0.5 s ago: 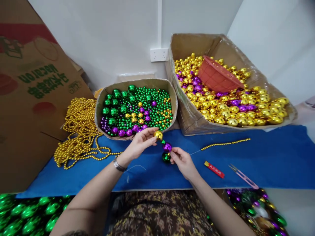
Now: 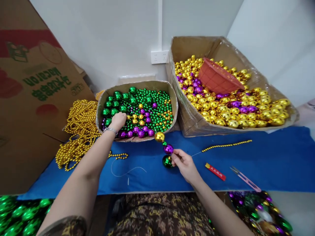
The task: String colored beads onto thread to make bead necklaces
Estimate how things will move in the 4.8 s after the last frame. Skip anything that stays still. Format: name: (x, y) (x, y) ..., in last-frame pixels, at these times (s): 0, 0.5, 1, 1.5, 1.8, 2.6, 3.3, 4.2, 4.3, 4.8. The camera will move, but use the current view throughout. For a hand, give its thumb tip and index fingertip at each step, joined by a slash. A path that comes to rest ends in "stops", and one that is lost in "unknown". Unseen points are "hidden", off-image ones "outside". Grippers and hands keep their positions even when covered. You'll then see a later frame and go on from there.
long beading needle: (172, 153) (150, 133) (151, 133) (151, 136) (155, 138) (154, 142) outside (205, 132) (201, 129) (197, 129)
partly strung bead necklace: (168, 161) (168, 160) (168, 161) (168, 156) (167, 154) (181, 151) (184, 147) (185, 142) stops
medium gold bead: (159, 137) (156, 137) (156, 137) (155, 139) (160, 141) (160, 158) hidden (163, 149) stops
small purple bead: hidden (138, 120) (147, 130) (151, 135) (157, 139) hidden hidden (161, 155) stops
left hand: (127, 116)/(124, 118) (138, 119)/(139, 118) (147, 128)/(150, 127) (151, 134)/(151, 133) (153, 132)/(153, 133) (144, 127)/(143, 128) (166, 146)/(167, 143) (153, 114)/(154, 111) (157, 116)/(158, 115) (160, 127)/(161, 127)
right hand: (172, 154)/(170, 153) (171, 154)/(168, 153) (173, 154)/(169, 153) (171, 150)/(168, 147) (165, 147)/(163, 139) (159, 147)/(156, 149) (298, 145)/(292, 146) (202, 151)/(199, 148) (199, 152)/(196, 149) (197, 153)/(194, 150)

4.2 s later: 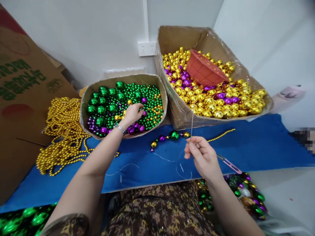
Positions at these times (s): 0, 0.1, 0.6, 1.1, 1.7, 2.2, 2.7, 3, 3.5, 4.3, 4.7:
long beading needle: (192, 125) (189, 121) (185, 122) (177, 127) (174, 126) (171, 130) (158, 140) (161, 137) (159, 140) (158, 143) (161, 148)
large green bead: hidden hidden hidden hidden (133, 99) (139, 95) (142, 120) (139, 123) (138, 125) (140, 130) (149, 139)
left hand: (142, 109)/(144, 107) (147, 111)/(148, 111) (150, 122)/(152, 123) (144, 125)/(146, 125) (136, 100)/(133, 95) (144, 97)/(142, 91) (138, 115)/(142, 115) (133, 114)/(142, 112) (132, 116)/(143, 118) (135, 121)/(147, 125) (148, 141)/(155, 131)
right hand: (189, 143)/(187, 141) (187, 144)/(185, 141) (185, 145)/(182, 143) (180, 147)/(177, 146) (178, 147)/(175, 146) (176, 148)/(173, 147) (168, 153)/(166, 153) (172, 151)/(169, 150) (172, 152)/(169, 152) (171, 154)/(167, 154) (170, 153)/(167, 154)

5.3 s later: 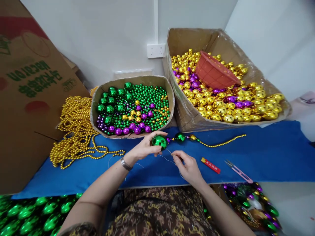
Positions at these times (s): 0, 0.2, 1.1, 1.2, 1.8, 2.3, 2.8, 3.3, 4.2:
long beading needle: (169, 151) (160, 139) (166, 131) (167, 130) (165, 133) (173, 147) (170, 134) (165, 136) (165, 142)
large green bead: (159, 142) (167, 147) (174, 142) (174, 141) (172, 143) (169, 151) (172, 161) (173, 166) (173, 166)
small gold bead: hidden hidden (164, 112) (161, 118) (158, 125) (164, 146) (169, 168) (166, 164) (166, 164)
medium purple bead: hidden hidden hidden hidden hidden hidden (150, 114) (149, 117) (157, 131)
left hand: (162, 149)/(167, 134) (153, 126)/(159, 121) (165, 113)/(167, 112) (161, 117)/(163, 116) (159, 123)/(161, 123) (168, 143)/(167, 143) (151, 116)/(150, 114) (149, 114)/(151, 110) (159, 132)/(158, 123)
right hand: (174, 156)/(171, 156) (176, 154)/(174, 155) (182, 151)/(180, 153) (182, 151)/(180, 152) (182, 151)/(178, 152) (179, 152)/(175, 146) (175, 148)/(171, 149) (175, 151)/(170, 148) (174, 151)/(169, 150)

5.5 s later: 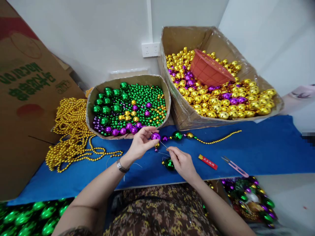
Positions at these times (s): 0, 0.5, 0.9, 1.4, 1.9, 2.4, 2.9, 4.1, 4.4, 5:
long beading needle: (163, 145) (160, 133) (165, 131) (160, 133) (160, 132) (160, 136) (158, 132) (157, 133) (163, 138) (159, 138)
medium purple bead: (156, 137) (167, 141) (172, 140) (167, 141) (167, 141) (167, 142) (167, 141) (167, 143) (166, 141) (168, 145)
small green bead: hidden hidden (163, 113) (152, 123) (152, 124) (156, 130) (162, 136) (161, 138) (161, 136) (162, 140)
medium gold bead: hidden hidden hidden hidden hidden hidden hidden (149, 124) (156, 130) (153, 132)
left hand: (158, 140)/(156, 129) (160, 119)/(162, 116) (163, 115)/(164, 113) (151, 121)/(151, 121) (151, 124)/(152, 120) (156, 130)/(159, 126) (140, 119)/(137, 118) (150, 123)/(148, 118) (155, 129)/(155, 125) (154, 133)/(151, 125)
right hand: (170, 151)/(166, 150) (174, 148)/(170, 147) (178, 148)/(174, 146) (174, 149)/(169, 147) (174, 149)/(170, 147) (174, 149)/(169, 147) (174, 149)/(170, 148) (174, 151)/(169, 148) (173, 149)/(169, 147) (175, 150)/(171, 150)

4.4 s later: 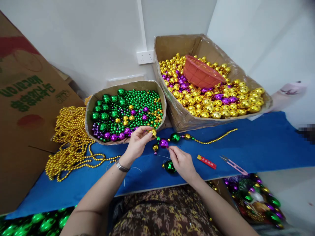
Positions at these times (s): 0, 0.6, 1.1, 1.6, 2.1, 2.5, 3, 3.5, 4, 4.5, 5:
long beading needle: (160, 140) (156, 140) (155, 142) (157, 142) (157, 142) (158, 143) (165, 144) stops
medium purple bead: (164, 144) (165, 147) (164, 148) (165, 148) (165, 148) (164, 149) (168, 148) stops
small green bead: (158, 139) (159, 142) (158, 144) (159, 144) (159, 144) (159, 144) (164, 143) stops
medium gold bead: (153, 133) (150, 135) (149, 138) (150, 137) (150, 137) (152, 139) (159, 138) stops
left hand: (152, 132)/(152, 128) (150, 136)/(148, 129) (150, 139)/(145, 129) (150, 141)/(146, 129) (148, 138)/(146, 130) (150, 140)/(148, 131) (146, 123)/(149, 120) (146, 122)/(148, 120) (147, 123)/(148, 120) (149, 125)/(151, 125) (122, 115)/(124, 113)
right hand: (171, 151)/(167, 149) (172, 151)/(169, 152) (171, 152)/(168, 153) (170, 152)/(168, 155) (170, 153)/(168, 155) (170, 153)/(168, 156) (172, 151)/(171, 145) (175, 150)/(174, 145) stops

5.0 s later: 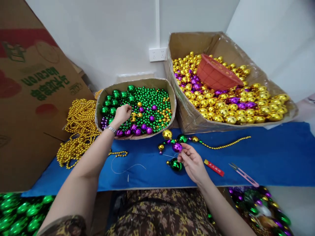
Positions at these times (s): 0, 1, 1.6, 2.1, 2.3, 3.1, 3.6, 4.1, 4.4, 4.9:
long beading needle: (173, 142) (171, 141) (159, 131) (157, 132) (158, 133) hidden hidden (164, 144) (174, 139) (189, 134)
medium purple bead: (177, 147) (175, 146) (176, 148) (174, 149) (174, 148) (168, 152) (158, 162) (163, 161) (164, 165) hidden
medium gold bead: (167, 135) (165, 135) (164, 135) (162, 137) (162, 137) (162, 144) (159, 157) (165, 160) (170, 162) (181, 164)
small purple bead: hidden hidden (155, 127) (154, 127) (155, 128) (160, 141) hidden hidden hidden hidden
left hand: (130, 111)/(132, 109) (139, 105)/(139, 103) (155, 126)/(156, 124) (154, 126)/(156, 126) (155, 128)/(156, 127) (159, 138)/(160, 136) (161, 152)/(161, 150) (165, 141)/(165, 139) (169, 151)/(172, 143) (187, 175)/(186, 168)
right hand: (181, 152)/(181, 145) (180, 150)/(179, 144) (181, 151)/(180, 145) (180, 151)/(179, 145) (180, 151)/(178, 145) (171, 153)/(166, 146) (166, 163)/(158, 153) (163, 155)/(158, 154) (172, 155)/(167, 156) (186, 152)/(181, 152)

